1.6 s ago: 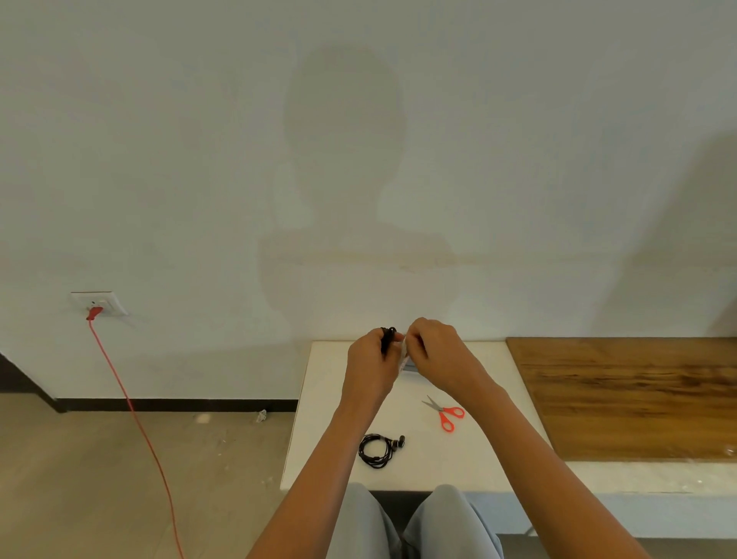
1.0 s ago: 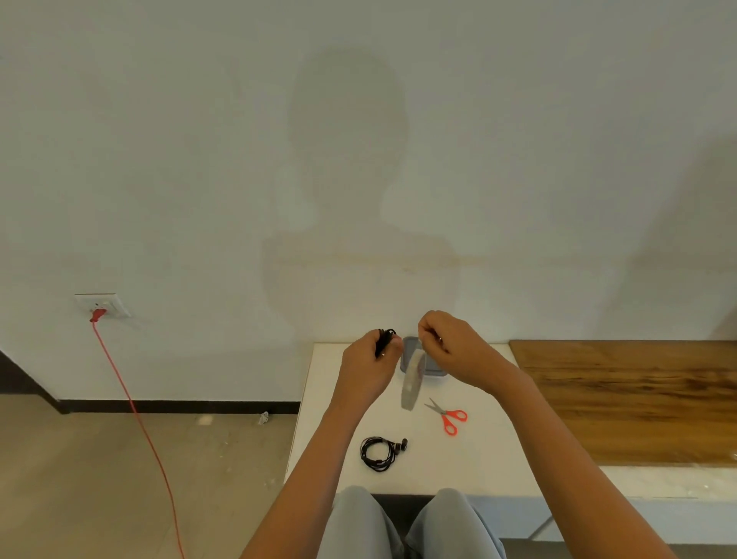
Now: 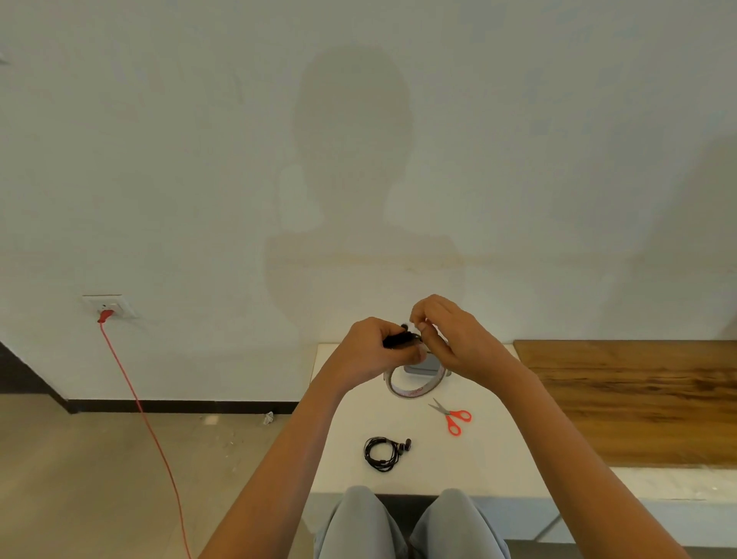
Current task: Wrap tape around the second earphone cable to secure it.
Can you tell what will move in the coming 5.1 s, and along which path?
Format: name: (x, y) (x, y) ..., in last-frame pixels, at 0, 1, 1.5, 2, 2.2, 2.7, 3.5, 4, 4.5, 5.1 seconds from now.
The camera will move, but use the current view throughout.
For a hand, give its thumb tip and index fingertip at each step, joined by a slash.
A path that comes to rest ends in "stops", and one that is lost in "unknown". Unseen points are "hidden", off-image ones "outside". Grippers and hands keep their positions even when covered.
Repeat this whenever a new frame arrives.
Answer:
black coiled earphones: (401, 339) (403, 339) (401, 339) (399, 332) (400, 342) (397, 360) (407, 353) (378, 344) (384, 379) (388, 385)
roll of clear tape: (415, 375) (417, 380) (407, 375) (419, 362) (418, 370) (415, 387) (404, 384) (393, 363) (415, 378) (414, 374)
left hand: (424, 352)/(416, 356) (426, 349)/(418, 357) (419, 336)/(419, 349) (410, 327)/(422, 333) (410, 329)/(416, 346) (406, 349)/(397, 369) (410, 349)/(399, 337) (386, 330)/(382, 331) (391, 354)/(388, 364) (383, 361)/(380, 365)
right hand: (423, 323)/(418, 329) (424, 324)/(417, 330) (414, 321)/(410, 326) (412, 311)/(406, 314) (410, 316)/(404, 315) (407, 329)/(399, 334) (407, 342)/(413, 352) (405, 355)/(412, 334) (414, 357)/(413, 355) (427, 396)/(416, 393)

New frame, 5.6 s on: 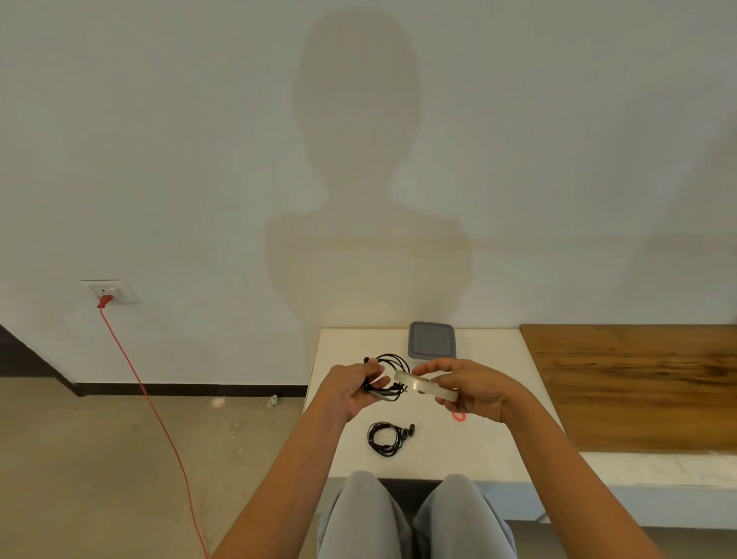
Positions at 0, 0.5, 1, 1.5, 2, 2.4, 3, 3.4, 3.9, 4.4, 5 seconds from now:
black coiled earphones: (387, 377) (395, 395) (404, 404) (408, 408) (411, 404) (408, 400) (413, 399) (415, 395) (417, 395) (410, 387) (401, 369)
roll of clear tape: (426, 386) (428, 387) (425, 387) (420, 406) (416, 395) stops
red-handled scissors: (457, 410) (457, 410) (457, 410) (457, 410) (454, 400) (448, 425) (447, 428) (436, 419) (436, 411) (442, 412) (457, 419)
left hand: (380, 368)/(381, 369) (391, 385)/(391, 384) (398, 400)/(399, 399) (404, 405)/(406, 402) (409, 404)/(410, 399) (407, 401)/(408, 395) (411, 397)/(414, 392) (414, 395)/(418, 389) (416, 393)/(419, 389) (409, 379)/(412, 376) (394, 357)/(395, 353)
right hand: (432, 388)/(415, 377) (441, 413)/(426, 414) (439, 446)/(430, 436) (436, 454)/(433, 451) (459, 407)/(459, 400) (451, 429)/(459, 423) (449, 443)/(446, 424) (441, 429)/(433, 416) (444, 418)/(436, 408) (449, 419)/(444, 410) (458, 423)/(470, 418)

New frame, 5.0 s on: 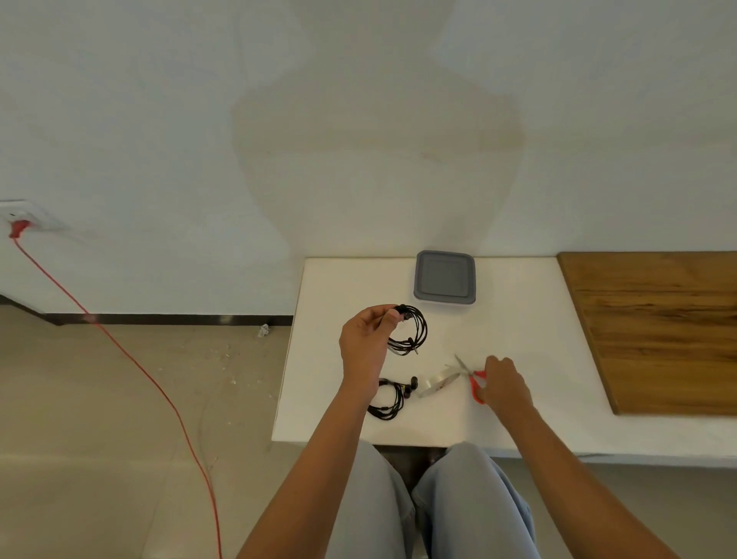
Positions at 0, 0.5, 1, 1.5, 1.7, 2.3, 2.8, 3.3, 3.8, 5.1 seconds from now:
black coiled earphones: (405, 330) (403, 319) (409, 313) (416, 324) (423, 331) (424, 343) (425, 339) (425, 341) (424, 347) (417, 360)
red-handled scissors: (473, 377) (483, 405) stops
left hand: (395, 313)/(397, 308) (393, 300)/(395, 293) (408, 304)/(417, 295) (418, 320)/(428, 308) (420, 328)/(428, 314) (420, 325)/(426, 329) (417, 330)/(416, 323) (422, 335)/(403, 315) (428, 334)/(404, 311) (419, 334)/(421, 330)
right hand: (474, 381)/(488, 375) (471, 339)/(464, 336) (422, 310)/(418, 311) (428, 316)/(421, 315) (428, 318)/(419, 319) (433, 331)/(421, 336) (425, 327)/(418, 335) (423, 326)/(417, 338) (424, 333)/(418, 338) (431, 324)/(420, 331)

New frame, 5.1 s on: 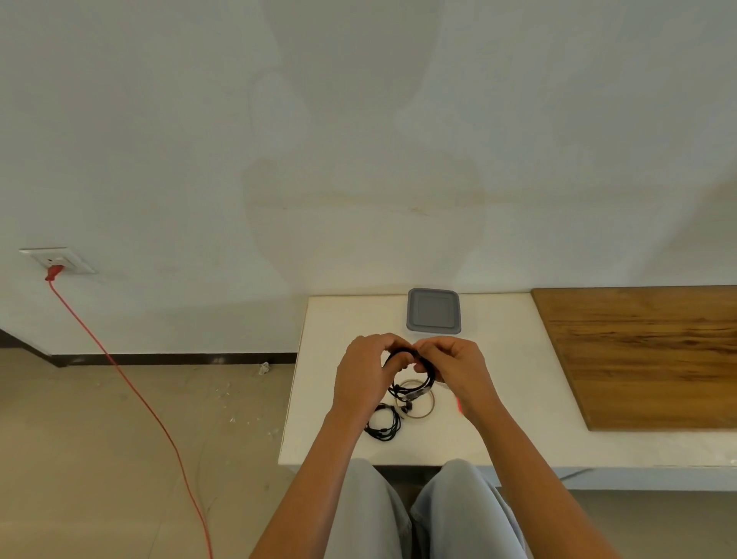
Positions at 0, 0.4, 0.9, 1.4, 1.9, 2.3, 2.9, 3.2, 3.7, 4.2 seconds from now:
black coiled earphones: (410, 373) (415, 375) (415, 372) (419, 368) (412, 361) (410, 368) (410, 374) (412, 376) (392, 383) (387, 411)
left hand: (411, 351)/(412, 349) (408, 350)/(416, 346) (406, 348)/(408, 353) (418, 350)/(423, 339) (408, 340)/(411, 338) (409, 345)/(421, 356) (410, 350)/(419, 358) (412, 354)/(416, 362) (389, 357)/(392, 361) (380, 392)/(378, 398)
right hand: (420, 343)/(411, 349) (417, 350)/(411, 361) (418, 334)/(418, 350) (418, 347)/(418, 358) (418, 347)/(423, 335) (421, 355)/(414, 349) (415, 343)/(413, 350) (415, 347)/(422, 367) (397, 359)/(398, 358) (393, 393)/(400, 391)

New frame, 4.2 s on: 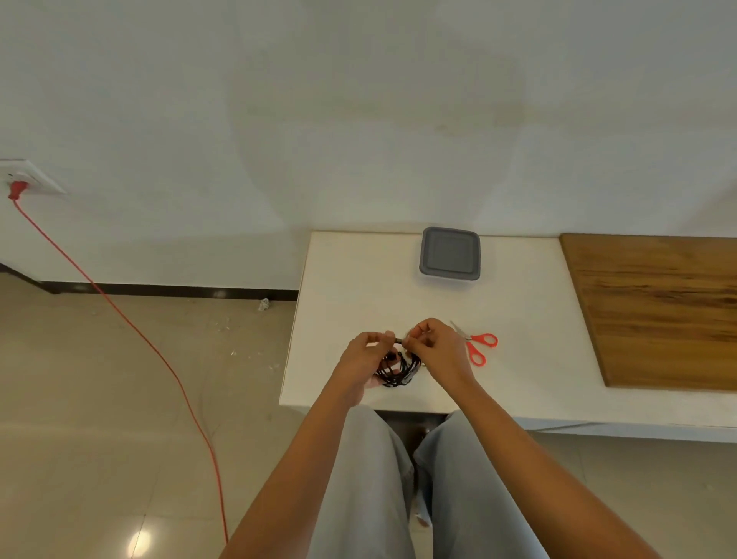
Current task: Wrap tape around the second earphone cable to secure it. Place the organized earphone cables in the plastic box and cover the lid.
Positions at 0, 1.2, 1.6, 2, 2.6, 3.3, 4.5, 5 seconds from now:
black coiled earphones: (397, 361) (359, 331) stops
roll of clear tape: hidden (445, 352) (503, 323) (498, 306) stops
gray square lid: (450, 252) (450, 252) (450, 252) (450, 252) (447, 263) (431, 299) (450, 260) (450, 260)
clear plastic box: (449, 262) (449, 262) (449, 262) (449, 262) (447, 270) (430, 306) (396, 287) (396, 287)
left hand: (390, 340)/(387, 345) (355, 327)/(345, 325) (396, 354)/(397, 346) (399, 347)/(401, 338) (398, 316)/(394, 306) (390, 328)/(399, 322) (362, 300)/(361, 302) (364, 327)/(365, 326)
right hand: (404, 341)/(411, 340) (428, 367)/(427, 353) (486, 338)/(487, 326) (479, 305)/(486, 298) (441, 309)/(437, 302) (410, 339)/(408, 325) (487, 279)/(489, 273) (411, 341)/(406, 342)

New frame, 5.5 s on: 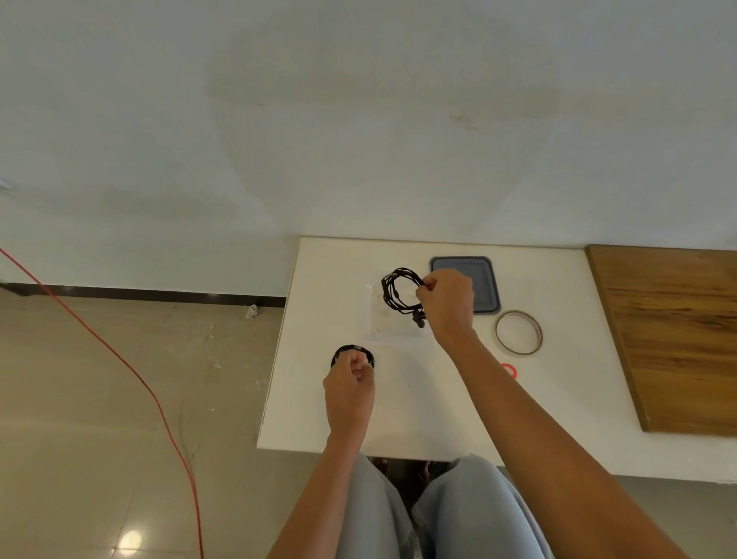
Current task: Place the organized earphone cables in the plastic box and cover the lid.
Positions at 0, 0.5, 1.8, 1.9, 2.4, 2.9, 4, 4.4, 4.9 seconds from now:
black coiled earphones: (352, 360) (353, 362) (401, 301) (401, 301) (402, 309) (402, 309) hidden hidden hidden
black coiled earphones: (403, 292) (397, 304) (402, 310) (402, 310) (402, 310) (402, 310) hidden hidden hidden
gray square lid: (465, 285) (465, 285) (465, 285) (465, 285) (465, 285) (465, 285) (404, 317) stops
clear plastic box: (398, 309) (398, 309) (398, 309) (398, 309) (400, 307) (391, 317) (403, 326) stops
left hand: (363, 365)/(367, 358) (344, 363)/(327, 358) (375, 301)/(382, 287) (376, 302)/(384, 285) (370, 327)/(366, 299) (360, 342)/(355, 315) (377, 329)/(365, 313) (372, 330)/(360, 307) (365, 327)/(360, 327)
right hand: (430, 292)/(424, 299) (425, 310)/(412, 311) (426, 302)/(421, 305) (424, 301)/(418, 305) (457, 319)/(446, 305) (498, 328)/(506, 309) (379, 373)/(392, 336) (441, 314)/(444, 308) (438, 315)/(435, 316)

